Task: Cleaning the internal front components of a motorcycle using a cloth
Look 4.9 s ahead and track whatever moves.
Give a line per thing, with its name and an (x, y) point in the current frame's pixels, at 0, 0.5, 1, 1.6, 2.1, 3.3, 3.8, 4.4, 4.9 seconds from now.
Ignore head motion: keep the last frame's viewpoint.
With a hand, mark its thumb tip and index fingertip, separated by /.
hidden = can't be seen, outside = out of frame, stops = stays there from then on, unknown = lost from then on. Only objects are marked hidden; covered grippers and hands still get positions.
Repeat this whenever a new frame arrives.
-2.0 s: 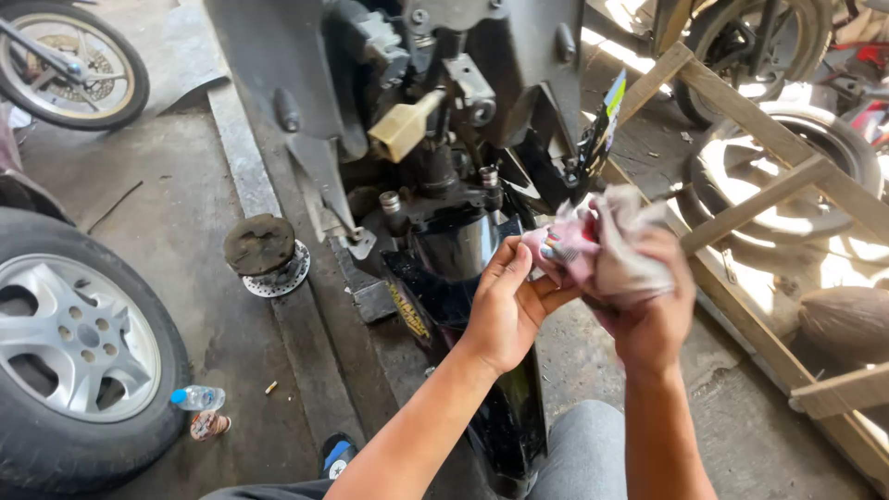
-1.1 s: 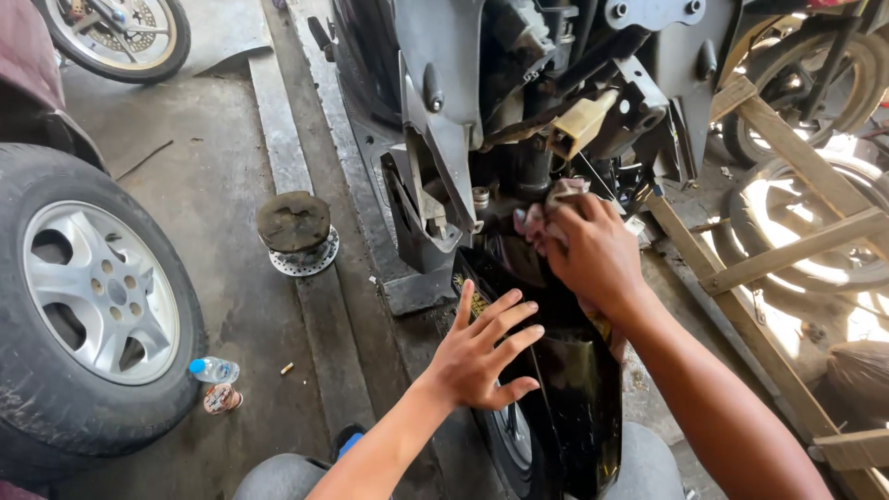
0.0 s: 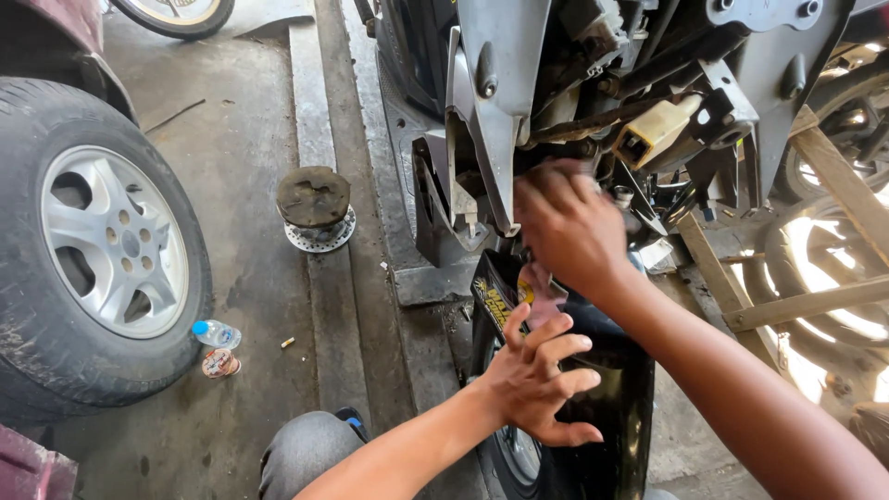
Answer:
stained pink patterned cloth: (545, 271) (532, 273) (533, 271) (521, 266) (529, 261) (585, 260) (575, 267) (551, 287) (544, 288)
left hand: (603, 431)/(594, 372) (605, 440)/(598, 380) (595, 455)/(610, 376) (591, 455)/(607, 376) (594, 455)/(610, 378) (590, 416)/(615, 392) unknown
right hand: (527, 212)/(521, 176) (518, 207)/(525, 201) (531, 189)/(534, 192) (526, 194)/(525, 194) (540, 204)/(527, 193) (608, 227)/(615, 217) (597, 250)/(589, 218) (564, 237)/(544, 228) (554, 241)/(541, 234)

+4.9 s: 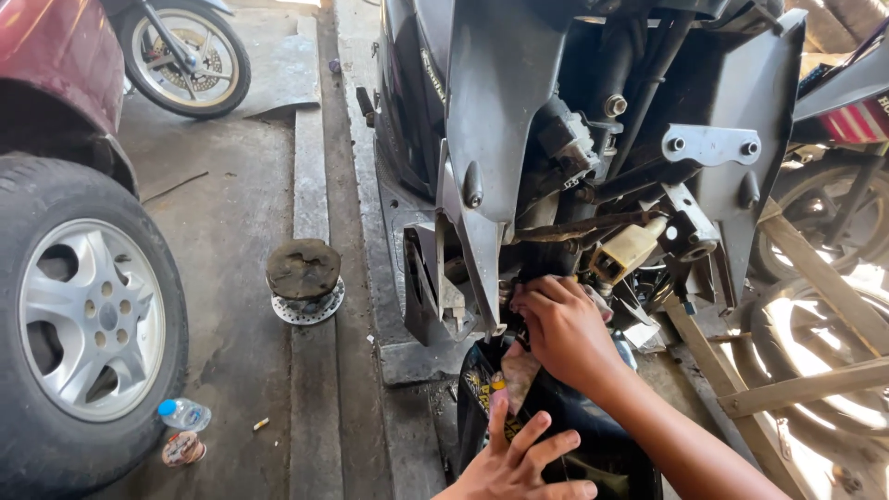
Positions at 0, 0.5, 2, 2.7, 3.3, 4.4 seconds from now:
stained pink patterned cloth: (522, 361) (531, 351) (557, 289) (581, 284) (523, 284) (524, 271)
left hand: (579, 479)/(598, 474) (561, 480)/(590, 478) (622, 325)/(621, 305) (621, 331)/(618, 320) (577, 316)/(574, 309) (595, 278)/(591, 279)
right hand: (532, 315)/(519, 307) (550, 316)/(537, 308) (569, 438)/(602, 389) (565, 432)/(608, 378) (528, 443)/(601, 369) (532, 442)/(596, 386)

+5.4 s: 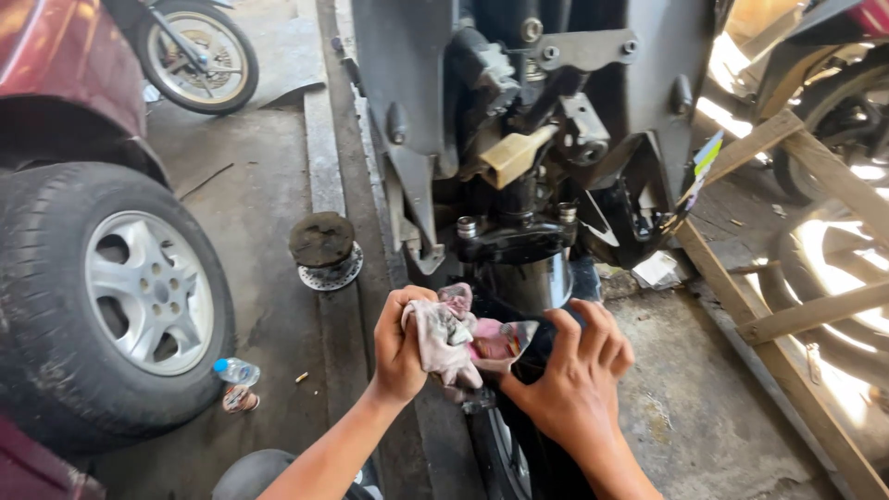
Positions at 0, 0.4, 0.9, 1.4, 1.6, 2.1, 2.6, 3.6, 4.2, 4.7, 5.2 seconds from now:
stained pink patterned cloth: (456, 337) (443, 366) (504, 347) (515, 250) (523, 235) (496, 239) (517, 251) (575, 346) (530, 339) (575, 358) (594, 359)
left hand: (424, 314)/(434, 307) (421, 328)/(428, 317) (473, 389)/(481, 361) (488, 394)/(497, 346) (487, 388)/(498, 346) (488, 394)/(501, 341) (483, 401)/(499, 345) (437, 326)/(445, 308) (456, 337)/(439, 321) (504, 362)/(498, 340) (440, 277)/(516, 268)
right hand: (490, 369)/(555, 311) (447, 439)/(476, 373) (515, 372)/(522, 324) (510, 249)/(502, 229) (536, 247)/(521, 230) (519, 247)/(497, 218) (520, 238)/(538, 194) (707, 356)/(694, 309) (619, 331)/(605, 303) (645, 337)/(651, 332) (690, 324)/(657, 314)

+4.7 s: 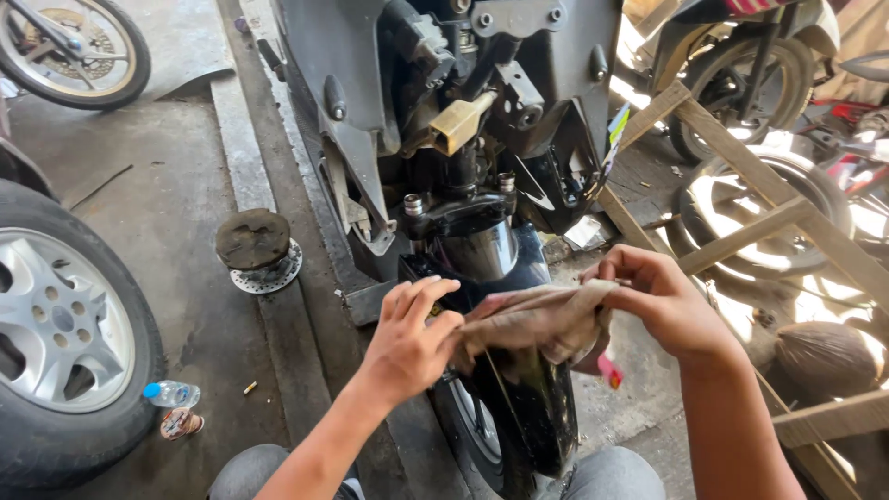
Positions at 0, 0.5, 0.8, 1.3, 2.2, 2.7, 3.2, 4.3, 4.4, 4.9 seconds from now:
stained pink patterned cloth: (535, 325) (553, 322) (596, 324) (556, 317) (566, 298) (535, 296) (569, 305) (461, 221) (463, 222) (486, 206)
left hand: (469, 339)/(462, 317) (399, 261)/(472, 246) (420, 271)/(424, 267) (490, 285)/(504, 299) (548, 336)/(509, 265) (507, 280)/(501, 242) (543, 351)/(548, 342) (507, 378)/(512, 321) stops
right hand: (594, 297)/(599, 292) (632, 279)/(604, 274) (689, 270)/(652, 277) (624, 221)/(621, 225) (610, 215)/(636, 187) (561, 333)/(546, 286) (551, 326)/(580, 257) (459, 228)/(441, 220) (452, 237)/(448, 219) (463, 214)/(462, 194)

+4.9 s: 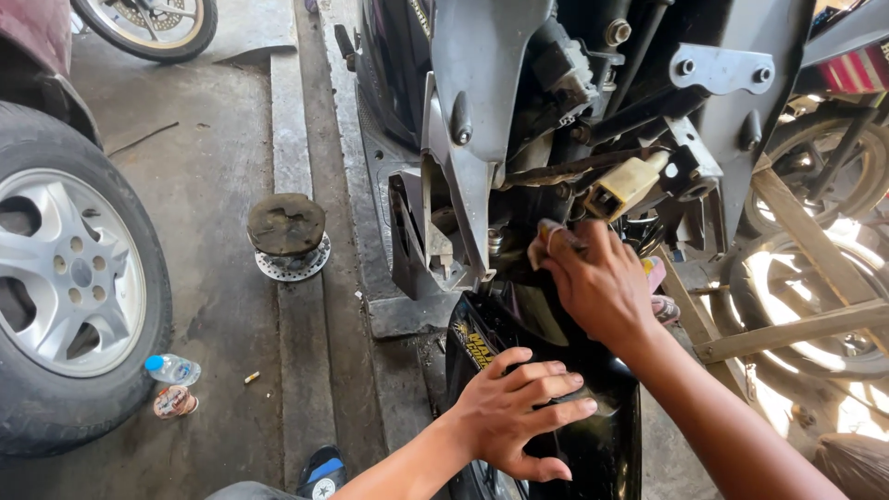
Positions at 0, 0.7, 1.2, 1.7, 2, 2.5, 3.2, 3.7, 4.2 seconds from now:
stained pink patterned cloth: (576, 257) (559, 251) (567, 261) (549, 263) (547, 273) (554, 279) (578, 284) (626, 317) (610, 298)
right hand: (549, 260)/(551, 237) (542, 240)/(544, 217) (561, 280)/(563, 239) (534, 261)/(557, 243) (530, 250)/(560, 242) (523, 234)/(551, 230) (539, 253)/(564, 244) (593, 299)/(597, 273) (578, 275)/(570, 250)

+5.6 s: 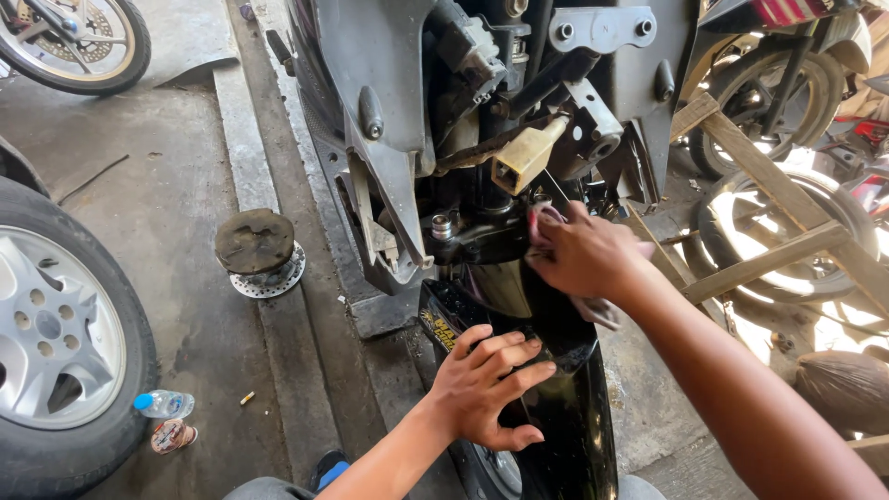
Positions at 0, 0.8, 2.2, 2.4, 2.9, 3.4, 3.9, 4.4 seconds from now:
stained pink patterned cloth: (563, 257) (577, 270) (587, 254) (581, 267) (560, 267) (566, 258) stops
right hand: (535, 257)/(548, 243) (539, 243)/(533, 227) (549, 227)/(532, 216) (555, 235)/(545, 229) (542, 201)/(547, 215) (530, 205)/(533, 198) (538, 198)/(535, 189) (534, 204)/(529, 201)

